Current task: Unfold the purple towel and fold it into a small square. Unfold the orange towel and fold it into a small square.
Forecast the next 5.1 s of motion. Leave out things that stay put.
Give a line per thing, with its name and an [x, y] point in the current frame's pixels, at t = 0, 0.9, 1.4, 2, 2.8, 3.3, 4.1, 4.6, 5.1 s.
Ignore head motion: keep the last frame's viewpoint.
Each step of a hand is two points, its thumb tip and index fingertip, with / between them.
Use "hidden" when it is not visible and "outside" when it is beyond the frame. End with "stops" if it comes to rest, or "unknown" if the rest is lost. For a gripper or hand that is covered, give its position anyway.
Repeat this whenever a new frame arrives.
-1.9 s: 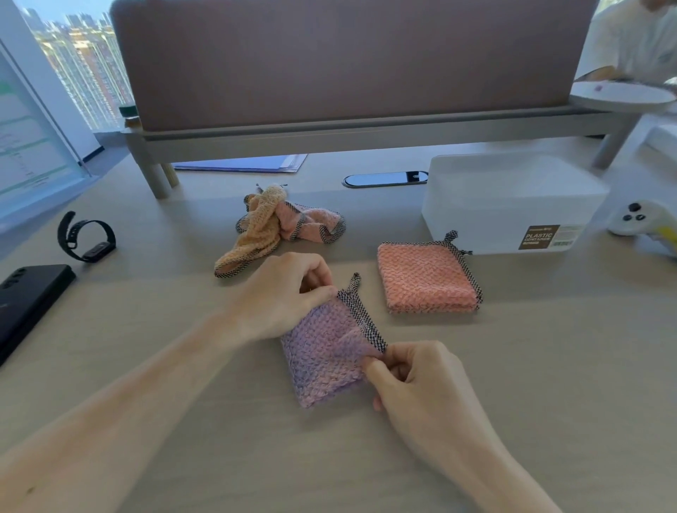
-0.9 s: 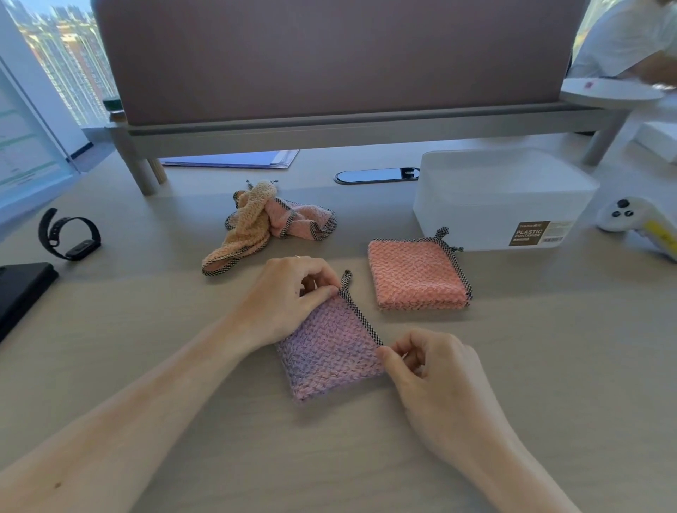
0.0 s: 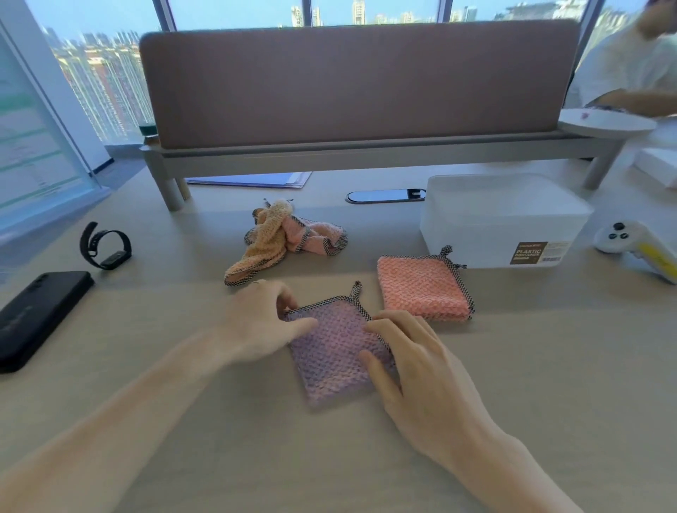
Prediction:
purple towel: [335, 347] [430, 240] [421, 269] [428, 273] [430, 282] [418, 277] stops
orange towel: [262, 244] [262, 244] [262, 244] [262, 244] [262, 244] [262, 244] [238, 202] [257, 237] [292, 213]
left hand: [315, 322]/[294, 308] [413, 213]/[399, 197] [417, 242]/[388, 226] [418, 247]/[412, 228] [438, 315]/[422, 250] [331, 251]/[330, 216] [223, 172]/[230, 176] [211, 116]/[220, 120] [237, 320]/[227, 268]
right hand: [364, 350]/[363, 330] [454, 249]/[479, 191] [445, 274]/[439, 251] [450, 274]/[449, 248] [456, 294]/[451, 258] [468, 303]/[465, 249] [409, 258]/[394, 226] [323, 221]/[314, 211] [311, 81]/[297, 102]

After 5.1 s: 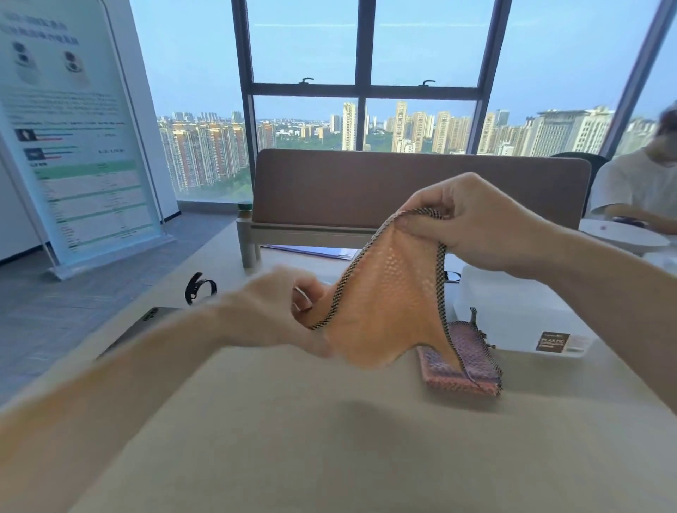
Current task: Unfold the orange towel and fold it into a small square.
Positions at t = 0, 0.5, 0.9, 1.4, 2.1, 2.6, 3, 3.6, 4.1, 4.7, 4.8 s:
orange towel: [386, 296] [334, 323] [309, 333] [314, 413] [319, 368] [320, 362] [325, 360] [325, 368] [375, 343] [378, 360] [379, 361]
left hand: [330, 360]/[328, 324] [300, 239]/[306, 255] unknown
right hand: [399, 220]/[390, 230] [420, 251]/[424, 256] [424, 326]/[419, 330] [421, 475]/[414, 482] [384, 349]/[382, 353] [373, 343]/[374, 323] [337, 374]/[347, 334] [261, 467]/[286, 412] [344, 365]/[347, 355] [387, 370]/[394, 414] [388, 370]/[397, 412]

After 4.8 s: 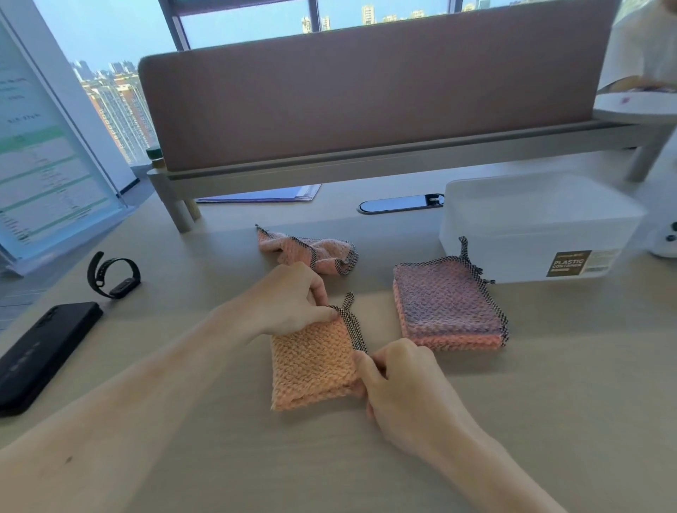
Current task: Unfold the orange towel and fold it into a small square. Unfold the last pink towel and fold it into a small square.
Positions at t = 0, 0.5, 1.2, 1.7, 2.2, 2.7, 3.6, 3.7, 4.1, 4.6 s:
orange towel: [315, 358] [318, 357] [316, 356] [314, 360] [421, 281] [451, 282] [444, 294] [444, 294] [434, 297] [434, 297]
light pink towel: [309, 253] [309, 253] [309, 253] [309, 253] [309, 253] [309, 253] [309, 253] [309, 253] [326, 255] [290, 260]
left hand: [339, 314]/[323, 312] [348, 310]/[331, 307] [310, 323]/[290, 295] [336, 326]/[316, 313] [423, 239]/[403, 214] [404, 255]/[395, 265] [436, 300]/[421, 262] [437, 303]/[418, 262] [321, 257]/[315, 231] [246, 186]/[249, 191]
right hand: [353, 343]/[372, 393] [355, 346]/[379, 391] [327, 437]/[350, 362] [325, 433]/[339, 350] [448, 229]/[443, 226] [466, 240]/[470, 229] [442, 301]/[429, 266] [442, 306]/[434, 262] [444, 282]/[433, 239] [263, 296]/[287, 227]

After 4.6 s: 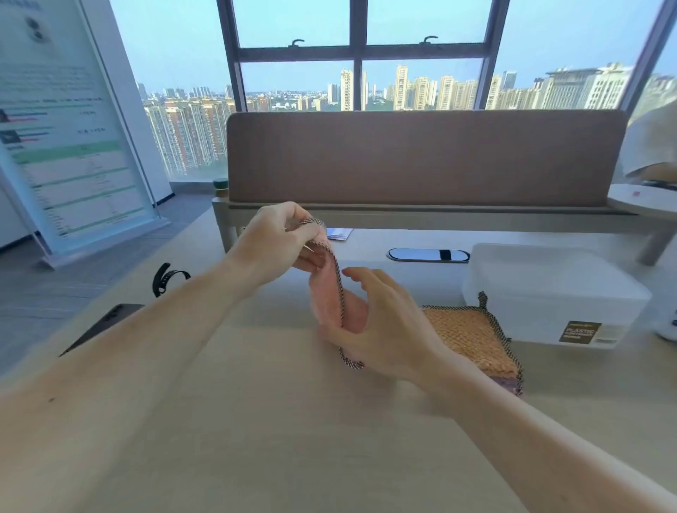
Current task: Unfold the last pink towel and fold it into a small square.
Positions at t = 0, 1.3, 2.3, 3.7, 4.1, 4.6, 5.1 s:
light pink towel: [333, 294] [297, 368] [270, 397] [303, 388] [306, 389] [303, 385] [301, 384]
left hand: [314, 231]/[315, 235] [348, 267]/[345, 220] [194, 418]/[190, 423] [249, 344]/[247, 348] [250, 349]/[247, 354] [246, 340]/[242, 341] [292, 376]/[287, 335]
right hand: [320, 323]/[342, 268] [329, 290]/[320, 228] [399, 377]/[397, 375] [376, 340]/[375, 334] [377, 348]/[376, 344] [370, 345]/[373, 332] [311, 389]/[324, 339]

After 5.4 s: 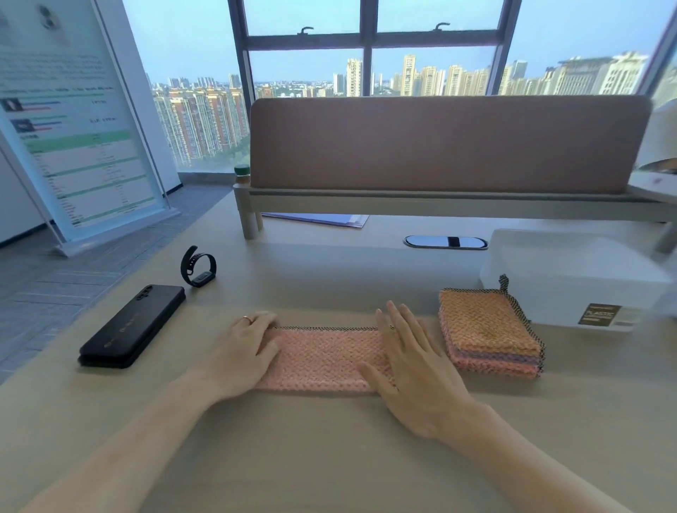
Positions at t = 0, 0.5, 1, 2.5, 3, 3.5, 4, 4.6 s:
light pink towel: [323, 360] [341, 350] [384, 359] [385, 350] [400, 350] [411, 349] [385, 351] [429, 320]
left hand: [282, 337]/[277, 314] [309, 299]/[300, 295] [410, 318]/[388, 337] [343, 369]/[347, 334] [391, 349]/[388, 306] [413, 351]/[408, 316] [375, 325]/[345, 333] [421, 293]/[406, 280]
right hand: [360, 361]/[380, 306] [325, 415]/[342, 344] [411, 398]/[405, 361] [412, 416]/[407, 386] [411, 417]/[407, 386] [414, 422]/[409, 392] [417, 414]/[408, 382] [430, 368]/[428, 358]

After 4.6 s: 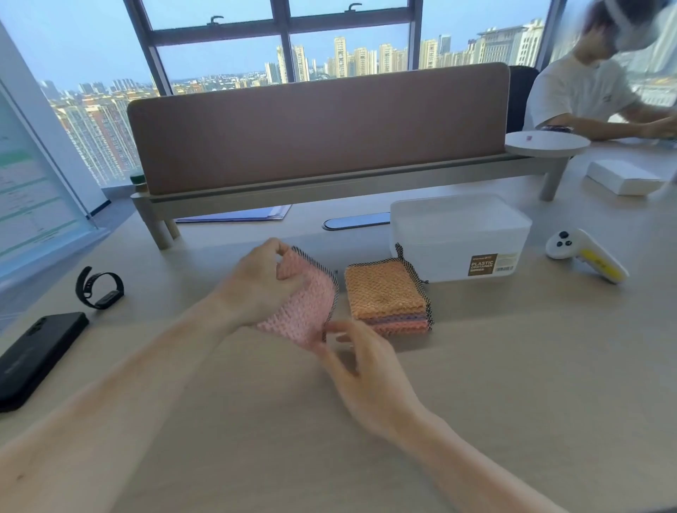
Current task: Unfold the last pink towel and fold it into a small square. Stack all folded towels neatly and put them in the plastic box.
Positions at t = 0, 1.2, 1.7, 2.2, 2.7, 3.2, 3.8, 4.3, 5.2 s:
purple towel: [391, 318] [391, 318] [392, 319] [306, 361] hidden hidden [218, 365] [216, 364] [212, 362]
orange towel: [384, 288] [384, 288] [392, 311] [304, 351] hidden hidden [216, 357] stops
light pink towel: [303, 298] [388, 280] [385, 281] [303, 314] [264, 320] [221, 318] [221, 318] [221, 318] [219, 324]
coral pink towel: [397, 328] [397, 328] [391, 329] [306, 370] hidden hidden [227, 356] [227, 356] [216, 371]
translucent lidded plastic box: [459, 237] [459, 237] [459, 237] [459, 237] [459, 237] [454, 237] [364, 282] [361, 296] [371, 299]
left hand: [309, 274]/[295, 264] [365, 257]/[343, 249] [362, 281]/[355, 285] [283, 317]/[264, 296] [313, 349]/[298, 301] [360, 254]/[331, 224] [327, 285]/[324, 265] [294, 214]/[308, 211] [220, 330]/[198, 346]
right hand: [314, 343]/[319, 333] [408, 274]/[420, 268] [397, 281]/[407, 296] [325, 315]/[330, 322] [483, 190]/[494, 191] [492, 215]/[521, 210] [407, 264]/[427, 256] [427, 169]/[404, 191] [212, 296]/[223, 281]

